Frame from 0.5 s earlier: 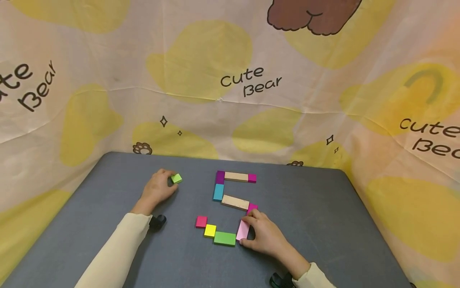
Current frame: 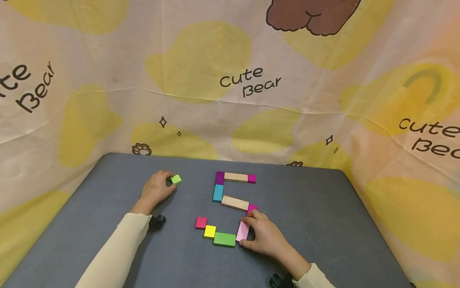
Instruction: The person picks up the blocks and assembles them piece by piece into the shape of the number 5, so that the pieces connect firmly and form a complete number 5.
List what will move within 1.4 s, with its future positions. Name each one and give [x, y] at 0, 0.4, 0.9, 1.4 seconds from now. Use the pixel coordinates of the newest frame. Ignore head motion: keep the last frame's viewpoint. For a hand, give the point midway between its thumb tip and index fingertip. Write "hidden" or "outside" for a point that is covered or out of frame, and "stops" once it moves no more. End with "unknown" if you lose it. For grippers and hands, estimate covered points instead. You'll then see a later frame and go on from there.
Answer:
small lime green cube block: [175, 179] [180, 186] [186, 195] [194, 207]
left hand: [171, 181] [175, 187] [182, 197] [189, 208]

